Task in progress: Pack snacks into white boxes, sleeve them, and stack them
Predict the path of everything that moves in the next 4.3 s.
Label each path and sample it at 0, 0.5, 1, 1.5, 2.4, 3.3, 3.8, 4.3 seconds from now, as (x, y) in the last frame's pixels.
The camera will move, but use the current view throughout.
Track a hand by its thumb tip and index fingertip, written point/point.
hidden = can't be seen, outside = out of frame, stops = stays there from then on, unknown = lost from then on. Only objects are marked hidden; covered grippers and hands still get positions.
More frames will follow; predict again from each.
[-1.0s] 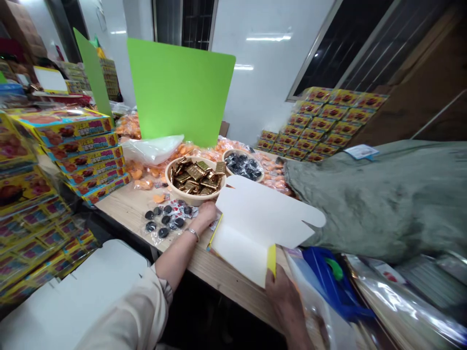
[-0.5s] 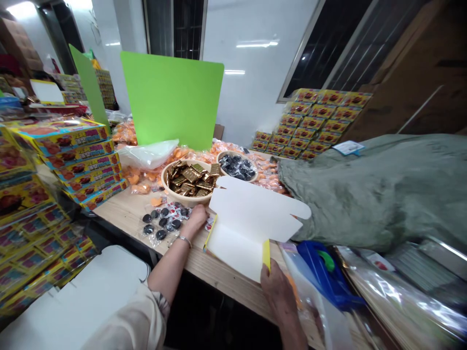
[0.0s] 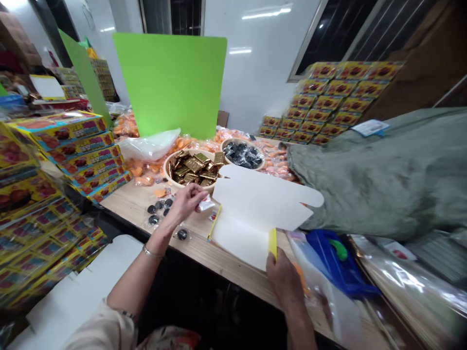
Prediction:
white cardboard snack box with colorful printed outside: (248, 226) (250, 227) (250, 229) (242, 227) (245, 226) hidden hidden (232, 226)
small red and white sachet: (207, 204) (224, 222) stops
black disc in clear wrapper: (182, 234) (183, 232) (220, 242) stops
gold foil packet: hidden hidden hidden hidden (221, 233) (208, 234) stops
wooden sticks in clear wrapper: hidden hidden hidden hidden hidden (421, 286) (452, 274) outside
left hand: (209, 193)/(206, 195) (185, 237)/(184, 229) (203, 188)/(206, 184) unknown
right hand: (274, 254)/(272, 253) (273, 255)/(273, 253) (273, 259)/(272, 255) (269, 255)/(267, 250) (264, 255)/(269, 246) (440, 299)/(415, 295) (457, 280)/(458, 289) outside

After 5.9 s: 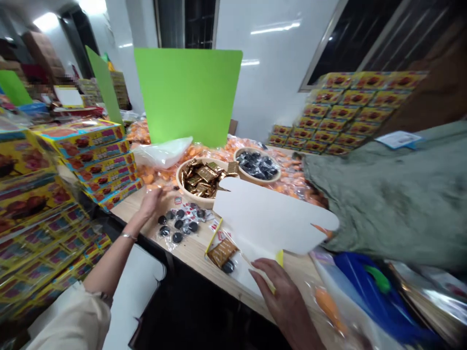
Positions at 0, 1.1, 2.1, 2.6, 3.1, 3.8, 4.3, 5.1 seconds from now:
white cardboard snack box with colorful printed outside: (252, 241) (238, 238) (233, 243) (235, 244) (239, 245) (234, 242) (241, 247) (241, 247)
wrapped orange toy chicken wing: hidden (221, 243) (218, 252) (217, 257) (217, 255) (216, 254) (220, 255) (244, 262)
wrapped orange toy drumstick: (328, 306) (327, 297) (311, 221) (306, 231) (347, 235) (300, 281) (246, 265) (259, 270)
right hand: (257, 272)/(251, 267) (328, 301)/(323, 295) (306, 225)/(310, 214) (300, 228)/(304, 227) (342, 227)/(345, 230) (299, 277)/(312, 262) (246, 269)/(241, 255) (356, 315)/(339, 307)

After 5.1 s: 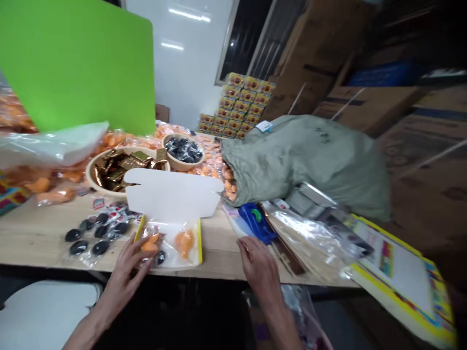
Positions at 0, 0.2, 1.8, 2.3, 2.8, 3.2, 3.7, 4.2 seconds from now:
white cardboard snack box with colorful printed outside: (171, 227) (171, 227) (171, 227) (171, 227) (171, 227) (171, 227) (181, 238) (177, 247)
small foil tray: hidden hidden (253, 207) (193, 238) (191, 242) (192, 241) (192, 241) hidden
left hand: (148, 261)/(155, 251) (146, 273)/(152, 256) (165, 240)/(159, 221) (189, 231)/(184, 220) (179, 229)/(181, 220) (149, 203)/(137, 193) (154, 222)/(156, 222) (149, 271)/(158, 235)
right hand: (241, 242)/(235, 241) (254, 233)/(249, 231) (271, 209)/(268, 203) (208, 232)/(204, 232) (190, 248)/(193, 230) (220, 211)/(232, 198) (212, 227)/(206, 221) (207, 259)/(206, 235)

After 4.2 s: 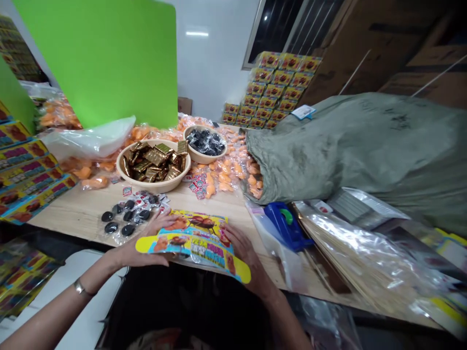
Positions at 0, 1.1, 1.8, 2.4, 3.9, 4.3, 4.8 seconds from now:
white cardboard snack box with colorful printed outside: (196, 240) (205, 232) (203, 223) stops
left hand: (167, 259)/(176, 226) (170, 240)/(177, 221) (172, 234)/(172, 217) (174, 229)/(173, 222) (169, 209)/(162, 218) (173, 208)/(169, 216) (174, 214)/(180, 201)
right hand: (226, 257)/(226, 232) (255, 218)/(246, 221) (247, 203)/(243, 210) (246, 201)/(243, 208) (233, 225)/(235, 216) (231, 224)/(235, 214) (230, 222)/(235, 207)

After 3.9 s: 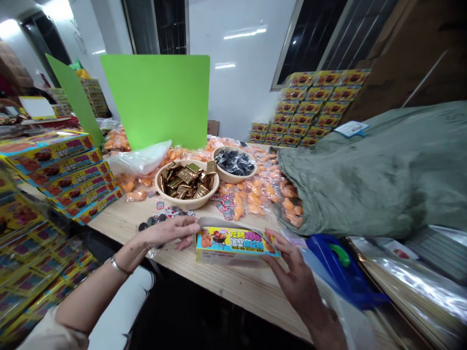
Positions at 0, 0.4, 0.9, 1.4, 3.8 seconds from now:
white cardboard snack box with colorful printed outside: (235, 245) (233, 244) (235, 244) (235, 247) (251, 253)
left hand: (201, 228)/(193, 236) (205, 228)/(199, 234) (204, 234)/(210, 220) (208, 231)/(208, 227) (221, 247)/(241, 241)
right hand: (266, 255)/(270, 246) (264, 254)/(269, 243) (263, 251)/(269, 234) (263, 241)/(267, 240) (391, 326)/(374, 319)

